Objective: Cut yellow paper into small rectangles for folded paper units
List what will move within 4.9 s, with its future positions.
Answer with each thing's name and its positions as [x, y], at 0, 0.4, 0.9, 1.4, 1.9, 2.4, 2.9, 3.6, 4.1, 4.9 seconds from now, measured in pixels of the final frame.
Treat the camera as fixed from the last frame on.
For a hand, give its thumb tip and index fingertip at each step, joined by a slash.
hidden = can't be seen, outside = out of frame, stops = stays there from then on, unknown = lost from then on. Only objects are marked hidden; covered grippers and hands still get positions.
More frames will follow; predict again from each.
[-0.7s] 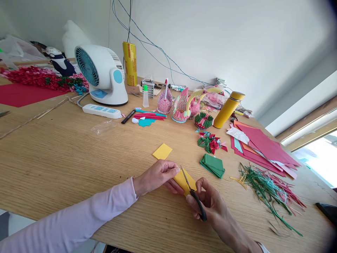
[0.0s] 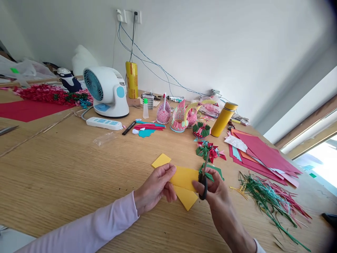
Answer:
black-handled scissors: [204, 178] [199, 172] [200, 175] [207, 191] [202, 200] [202, 201] [201, 199] [200, 200] [201, 201] [221, 203]
yellow paper rectangle: [184, 178] [183, 187] [186, 174] [183, 170] [182, 171] [182, 170] [184, 175] [184, 179] [186, 184] [207, 188]
left hand: [179, 168]/[177, 174] [186, 183]/[182, 186] [188, 172]/[178, 180] [187, 169]/[181, 177] [186, 169]/[180, 178] [186, 169]/[179, 180] [188, 174]/[185, 182] [190, 177]/[186, 187] [193, 182]/[187, 191] [215, 188]/[208, 197]
right hand: [194, 180]/[202, 172] [192, 181]/[197, 165] [192, 180]/[198, 166] [204, 195]/[200, 190] [199, 206]/[195, 197] [195, 206]/[193, 199] [194, 205]/[192, 200] [191, 202]/[191, 200] [192, 203]/[192, 201] [215, 205]/[208, 201]

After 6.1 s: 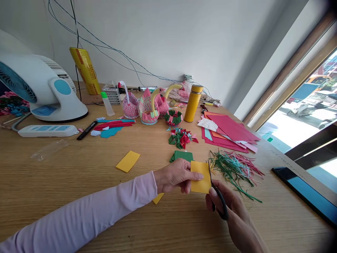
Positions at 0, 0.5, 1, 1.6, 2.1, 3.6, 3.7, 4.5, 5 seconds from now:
black-handled scissors: [214, 188] [223, 187] [222, 186] [190, 194] [186, 193] [173, 158] [171, 161] [170, 160] [174, 187]
yellow paper rectangle: [201, 177] [210, 174] [163, 158] [122, 156] hidden hidden hidden hidden hidden
yellow paper rectangle: [157, 198] [157, 198] [157, 198] [157, 198] [157, 198] [148, 174] [147, 176] [146, 168] [140, 168]
left hand: [210, 178]/[199, 183] [221, 175]/[209, 180] [170, 159]/[166, 164] [128, 159]/[128, 158] [144, 167]/[143, 162] [148, 174]/[146, 179] [148, 178]/[147, 182] [152, 169]/[151, 179] [147, 165]/[143, 179]
right hand: [209, 189]/[204, 195] [217, 186]/[218, 198] [216, 186]/[213, 182] [182, 199]/[181, 192] [178, 198]/[179, 192] [161, 165]/[167, 153] [159, 168]/[165, 157] [158, 165]/[165, 157] [172, 200]/[170, 185]

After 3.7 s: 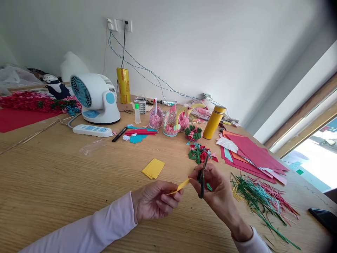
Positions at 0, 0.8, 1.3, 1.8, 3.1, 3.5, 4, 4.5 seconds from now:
black-handled scissors: [202, 176] [200, 175] [202, 203] [200, 204] [199, 206] [198, 207] [195, 206] [194, 207]
yellow paper rectangle: [181, 186] [180, 178] [174, 177] [174, 179] [176, 186] [176, 187] [177, 191] [177, 192]
left hand: [180, 188]/[179, 192] [186, 180]/[182, 190] [180, 175]/[174, 188] [179, 177]/[171, 194] [183, 185]/[175, 199] [182, 186]/[175, 200] [184, 190]/[176, 206] [184, 190]/[176, 206]
right hand: [191, 180]/[196, 171] [191, 177]/[194, 171] [200, 216]/[196, 200] [193, 213]/[191, 205] [193, 216]/[188, 206] [190, 214]/[186, 206] [188, 208]/[191, 192] [187, 208]/[192, 195]

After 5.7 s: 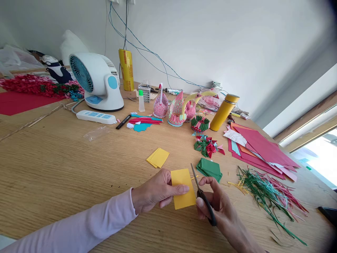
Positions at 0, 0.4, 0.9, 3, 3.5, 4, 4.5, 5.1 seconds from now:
black-handled scissors: [202, 195] [195, 180] [207, 180] hidden [210, 202] [210, 202] [207, 202] [204, 200]
yellow paper rectangle: [183, 188] [181, 201] [187, 176] [182, 178] [182, 179] [182, 179] [183, 183] [183, 186]
left hand: [192, 188]/[186, 197] [190, 212]/[184, 208] [186, 175]/[185, 176] [186, 178]/[186, 178] [186, 179]/[187, 178] [185, 178]/[188, 178] [186, 181]/[186, 183] [187, 185]/[187, 189]
right hand: [198, 196]/[202, 188] [186, 188]/[191, 167] [194, 185]/[199, 166] unknown

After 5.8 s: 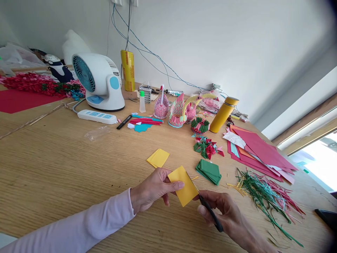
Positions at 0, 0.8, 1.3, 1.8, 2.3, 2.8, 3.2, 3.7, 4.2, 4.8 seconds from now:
black-handled scissors: [203, 201] [202, 202] [202, 202] [205, 195] [208, 188] [192, 169] [197, 162] [194, 170] [199, 224] [143, 187]
yellow paper rectangle: [183, 186] [184, 190] [184, 192] [180, 176] [176, 162] [175, 166] [172, 174] [160, 162] [161, 162] hidden
left hand: [188, 185]/[186, 189] [189, 190]/[188, 193] [190, 191]/[188, 195] [181, 175]/[183, 174] [175, 169]/[175, 168] [178, 175]/[179, 169] [178, 181]/[179, 174] [166, 170]/[163, 167] [162, 156]/[158, 157] [151, 175]/[158, 176]

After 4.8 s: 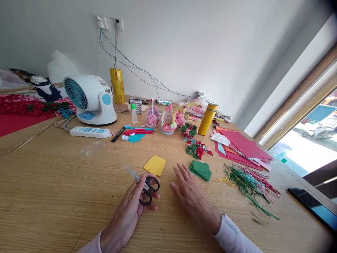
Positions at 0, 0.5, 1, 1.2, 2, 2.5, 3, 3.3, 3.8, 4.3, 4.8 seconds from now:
black-handled scissors: [144, 186] [144, 194] [150, 197] [151, 202] [236, 214] [235, 212] stops
stack of yellow paper rectangles: [155, 165] [155, 165] [155, 165] [155, 165] [155, 166] [158, 165] [155, 170] [156, 171] [162, 167] [163, 172] [165, 171]
left hand: [149, 178]/[156, 179] [146, 183]/[156, 186] [152, 187]/[161, 195] [157, 190]/[164, 201] [156, 165]/[146, 163] [159, 171]/[155, 162] [154, 175]/[152, 167] [155, 177]/[155, 170] [157, 172]/[158, 167] [160, 174]/[160, 160] [157, 177]/[162, 167]
right hand: [173, 184]/[172, 169] [229, 204]/[226, 182] [224, 185]/[220, 169] [224, 184]/[221, 172] [228, 203]/[226, 198] [159, 172]/[155, 152] [163, 173]/[161, 172] [159, 174]/[153, 163] [165, 171]/[161, 161] [166, 176]/[163, 161] [171, 173]/[166, 167]

